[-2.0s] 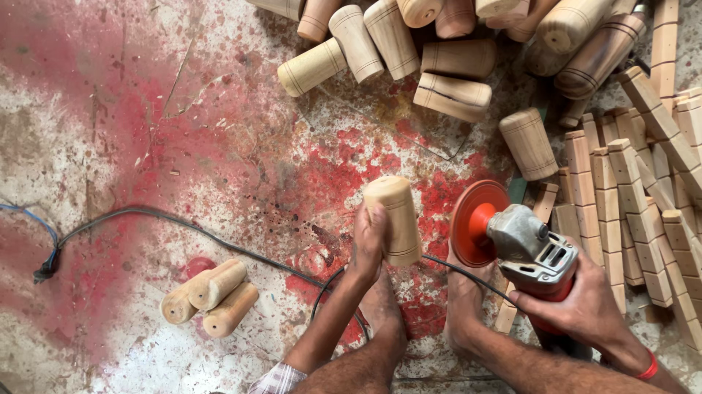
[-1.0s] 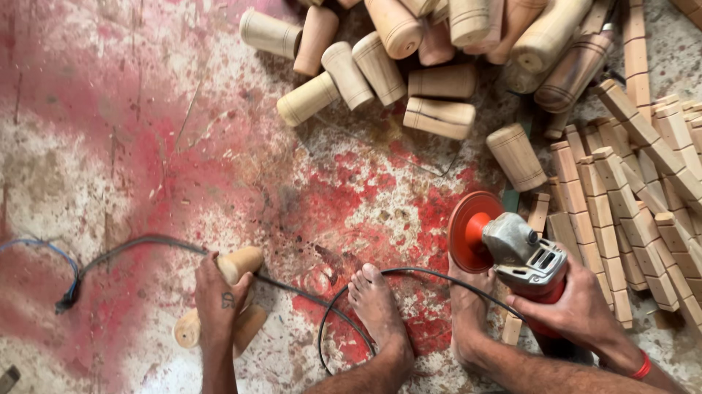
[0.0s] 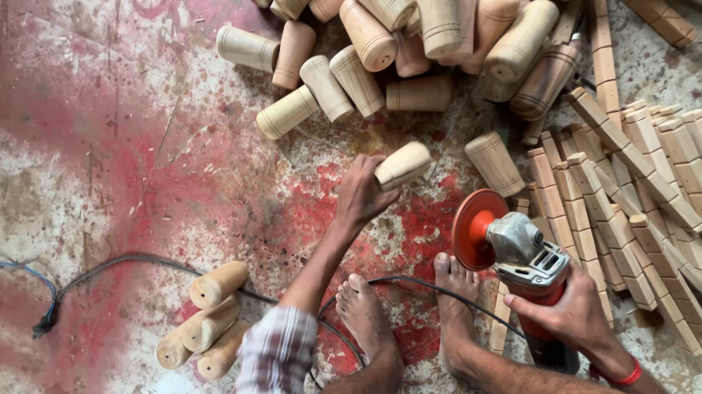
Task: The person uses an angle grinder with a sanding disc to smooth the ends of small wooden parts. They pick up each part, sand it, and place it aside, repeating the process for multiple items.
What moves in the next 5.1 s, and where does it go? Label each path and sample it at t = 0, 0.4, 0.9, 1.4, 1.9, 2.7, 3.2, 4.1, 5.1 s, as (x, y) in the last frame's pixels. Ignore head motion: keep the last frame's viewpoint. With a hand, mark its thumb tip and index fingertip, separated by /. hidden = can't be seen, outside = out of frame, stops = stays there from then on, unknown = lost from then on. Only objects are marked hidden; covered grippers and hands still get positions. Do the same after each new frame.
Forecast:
angle grinder with red sanding disc: (529, 264) (515, 264) (499, 261) (491, 266) (500, 261) (487, 267) (489, 264) (486, 268) (502, 262)
pale cracked wooden cylinder: (403, 165) (374, 216) (396, 238) (393, 237) stops
left hand: (404, 183)/(387, 150) (400, 225)/(373, 189) (416, 243)/(397, 214) (419, 239)/(396, 210) (414, 236)/(394, 207) (413, 235)/(399, 209) (416, 236)/(395, 209) (419, 238)/(401, 209) (411, 236)/(389, 206)
right hand: (509, 301)/(525, 261) (499, 303)/(519, 255) (483, 303)/(511, 230) (478, 308)/(504, 231) (483, 307)/(511, 229) (479, 307)/(499, 229) (480, 303)/(501, 225) (479, 308)/(496, 229) (484, 309)/(509, 230)

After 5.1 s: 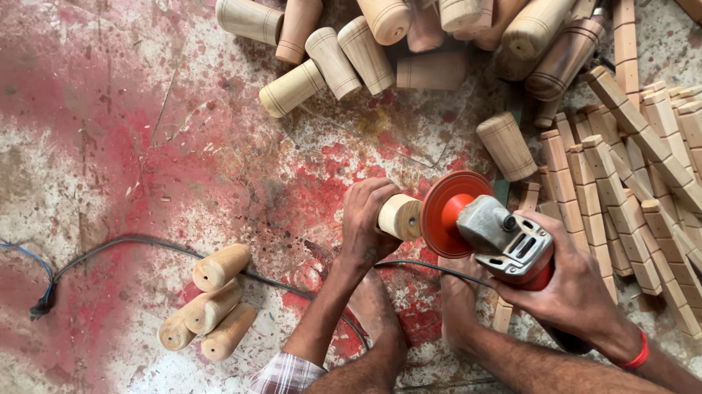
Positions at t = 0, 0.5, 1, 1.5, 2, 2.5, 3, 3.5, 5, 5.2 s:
angle grinder with red sanding disc: (511, 246) (516, 238) (522, 239) (513, 246) (511, 250) (513, 252) (515, 249) (515, 247) (509, 246) (499, 255)
pale cracked wooden cylinder: (399, 217) (402, 221) (369, 209) (367, 219) (403, 219) (399, 217) (400, 219) (398, 215) (404, 228) (399, 217)
left hand: (418, 219)/(397, 188) (420, 226)/(399, 193) (384, 222)/(352, 191) (368, 244)/(355, 203) (424, 230)/(400, 191) (415, 218)/(399, 188) (417, 221)/(397, 189) (415, 220)/(395, 187) (429, 226)/(402, 196) (423, 221)/(401, 193)
right hand: (491, 292)/(519, 214) (496, 285)/(525, 207) (501, 279)/(531, 208) (495, 285)/(523, 215) (496, 297)/(520, 220) (496, 296)/(524, 217) (496, 294)/(522, 216) (496, 293)/(523, 214) (498, 296)/(512, 217) (492, 299)/(510, 218)

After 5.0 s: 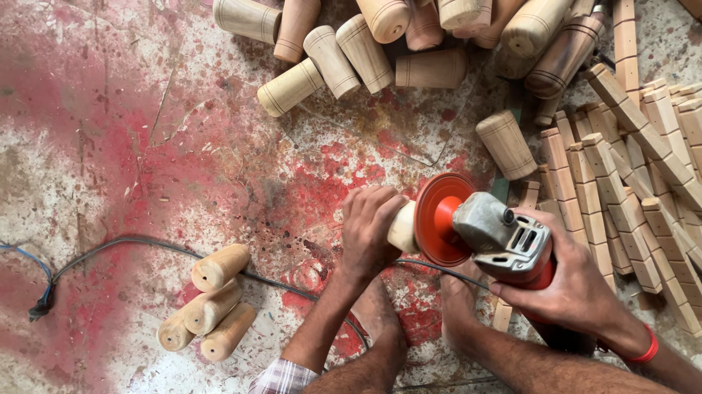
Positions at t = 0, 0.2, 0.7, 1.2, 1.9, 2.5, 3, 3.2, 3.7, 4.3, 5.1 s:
angle grinder with red sanding disc: (509, 245) (499, 254) (507, 248) (512, 246) (502, 254) (511, 250) (496, 265) (508, 256) (493, 272) (494, 274) (510, 262)
pale cracked wooden cylinder: (404, 228) (399, 216) (403, 238) (397, 232) (397, 230) (393, 229) (390, 217) (388, 227) (392, 220) (391, 226) (383, 231)
left hand: (429, 225)/(401, 195) (422, 220)/(400, 192) (413, 245)/(410, 204) (421, 249)/(402, 203) (414, 237)/(401, 199) (413, 232)/(389, 197) (409, 224)/(386, 193) (415, 250)/(397, 202) (412, 229)/(393, 196) (417, 238)/(399, 202) (412, 242)/(384, 199)
right hand: (498, 295)/(512, 216) (492, 298)/(510, 217) (498, 302)/(512, 221) (499, 300)/(514, 217) (492, 304)/(506, 222) (504, 305)/(512, 223) (492, 308)/(502, 224) (499, 308)/(510, 224) (494, 313)/(500, 229) (497, 318)/(499, 232) (500, 317)/(506, 229)

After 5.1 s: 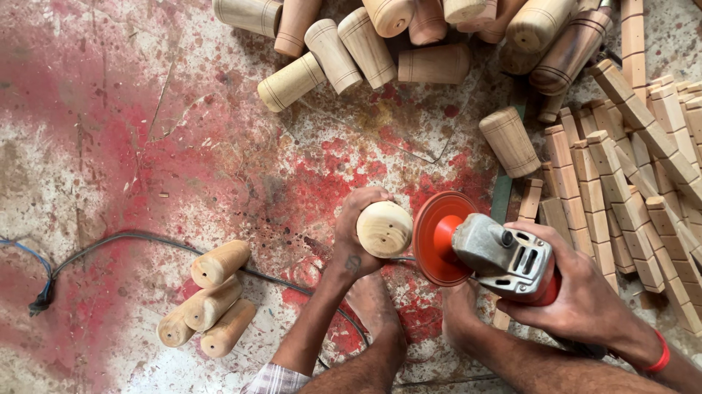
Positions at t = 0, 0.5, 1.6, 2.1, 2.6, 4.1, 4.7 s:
angle grinder with red sanding disc: (511, 260) (517, 259) (540, 214) (542, 210) (535, 216) (502, 245) (489, 253)
pale cracked wooden cylinder: (384, 229) (387, 222) (236, 238) (227, 238) stops
yellowish wooden cylinder: (291, 82) (291, 82) (291, 82) (291, 82) (324, 138) (387, 222) (385, 221)
left hand: (413, 239)/(385, 196) (409, 242)/(388, 196) (255, 242)/(215, 226) (289, 161)/(248, 125) (337, 141)/(313, 121) (403, 218)/(388, 195) (407, 219)/(393, 195)
right hand: (501, 316)/(508, 227) (498, 309)/(516, 224) (532, 247)/(525, 214) (539, 232)/(520, 212) (521, 251)/(517, 229) (486, 297)/(504, 235) (480, 299)/(499, 235)

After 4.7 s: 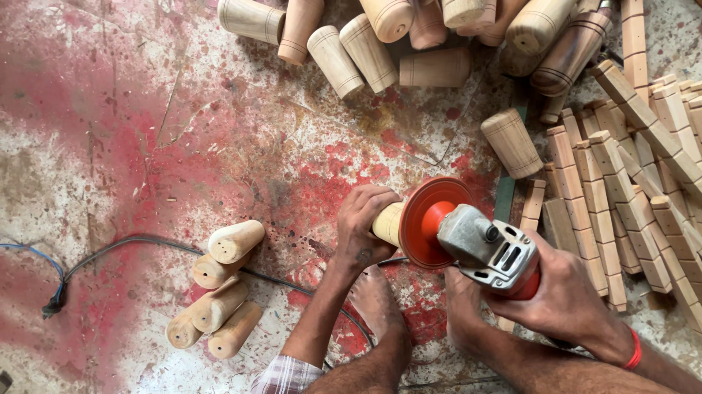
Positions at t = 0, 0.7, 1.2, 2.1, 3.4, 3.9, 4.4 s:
angle grinder with red sanding disc: (494, 254) (502, 248) (499, 249) (509, 240) (508, 248) (508, 246) (503, 243)

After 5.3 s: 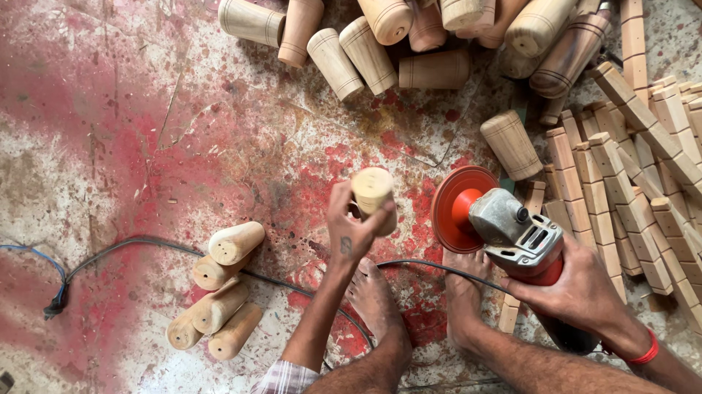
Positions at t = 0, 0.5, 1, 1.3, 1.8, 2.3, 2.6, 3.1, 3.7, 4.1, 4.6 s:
angle grinder with red sanding disc: (521, 243) (516, 244) (511, 250) (502, 253) (508, 250) (513, 252) (513, 255) (501, 263) (501, 262) (497, 265) (527, 244)
yellowish wooden cylinder: (374, 198) (369, 195) (403, 219) (403, 222) (398, 218) (394, 220) (397, 224) (394, 218) (391, 219) (394, 225) (336, 205)
left hand: (388, 206)/(364, 180) (378, 210)/(352, 176) (426, 227)/(408, 193) (428, 226)/(410, 194) (419, 224)/(399, 191) (412, 225)/(392, 191) (414, 222)/(393, 195) (420, 232)/(400, 194) (416, 230)/(394, 194) (417, 233)/(396, 197) (368, 216)/(332, 184)
right hand: (507, 287)/(530, 248) (501, 290)/(520, 245) (497, 296)/(513, 240) (492, 303)/(509, 238) (494, 301)/(509, 238) (499, 304)/(512, 244) (502, 307)/(512, 255) (496, 312)/(502, 244) (496, 310)/(502, 244) (501, 313)/(500, 244) (515, 291)/(533, 250)

